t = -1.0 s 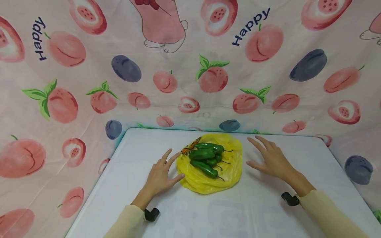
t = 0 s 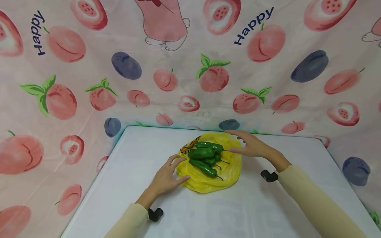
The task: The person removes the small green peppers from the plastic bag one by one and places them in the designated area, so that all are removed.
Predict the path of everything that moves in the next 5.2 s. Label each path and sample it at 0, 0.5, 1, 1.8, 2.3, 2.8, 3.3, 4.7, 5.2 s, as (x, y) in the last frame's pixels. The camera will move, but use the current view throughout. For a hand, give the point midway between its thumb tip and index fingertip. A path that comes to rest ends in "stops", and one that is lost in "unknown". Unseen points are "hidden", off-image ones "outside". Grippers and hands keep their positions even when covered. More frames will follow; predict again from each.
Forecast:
green pepper: (211, 146) (211, 146) (211, 146) (211, 146) (211, 146) (208, 145) (208, 145) (215, 136) (221, 136)
left hand: (189, 167) (191, 168) (192, 170) (189, 175) stops
right hand: (228, 141) (221, 138) (216, 137) (212, 139) (211, 142) (210, 145) (210, 146) (218, 137) (223, 136)

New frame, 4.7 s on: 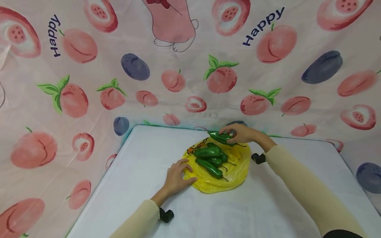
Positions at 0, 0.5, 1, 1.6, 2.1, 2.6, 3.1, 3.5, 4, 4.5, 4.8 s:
green pepper: (221, 138) (228, 137) (232, 137) (244, 138) (254, 138) (262, 140) (264, 141) (264, 144) (264, 148) stops
right hand: (224, 138) (229, 137) (234, 138) (247, 139) (255, 139) (264, 142) (266, 142) (266, 144) (266, 148) stops

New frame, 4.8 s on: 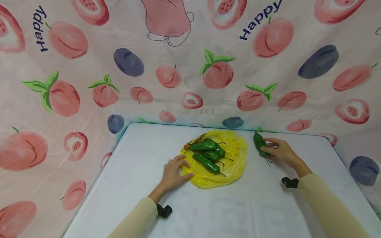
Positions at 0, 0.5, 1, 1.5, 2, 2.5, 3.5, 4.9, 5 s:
right hand: (262, 144) (262, 144) (261, 144) (261, 144) (264, 142) (263, 140) (246, 134) (216, 137) (215, 137)

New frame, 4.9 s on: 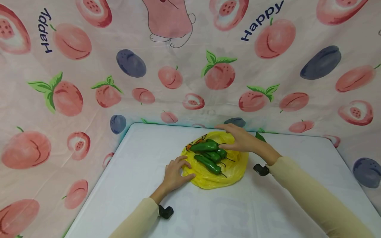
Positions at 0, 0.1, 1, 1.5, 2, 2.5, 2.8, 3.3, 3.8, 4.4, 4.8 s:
green pepper: (205, 146) (205, 146) (205, 146) (203, 146) (203, 146) (203, 146) (204, 146) (206, 144) (209, 143) (215, 143) (219, 142)
right hand: (218, 138) (217, 138) (202, 143) (202, 144) (202, 146) (203, 147) (204, 148) (206, 145) (210, 144) (215, 144) (220, 144)

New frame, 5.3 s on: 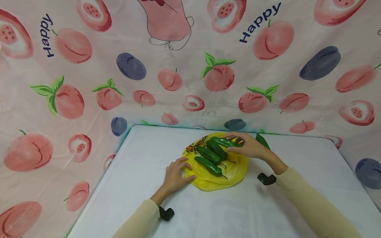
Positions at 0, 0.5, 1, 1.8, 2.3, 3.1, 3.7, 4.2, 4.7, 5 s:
green pepper: (225, 142) (233, 142) (244, 141) (260, 140) (268, 142) (273, 142) (275, 143) (274, 144) stops
right hand: (226, 144) (234, 144) (245, 143) (262, 142) (268, 143) (275, 144) stops

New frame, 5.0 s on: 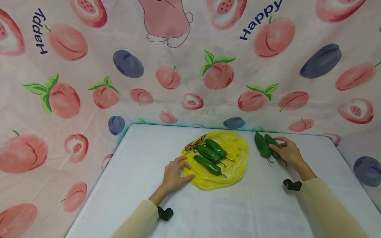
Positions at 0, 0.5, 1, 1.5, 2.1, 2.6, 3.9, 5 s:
right hand: (272, 141) (272, 141) (274, 143) (278, 142) (272, 135) (256, 131) (224, 135) (217, 141)

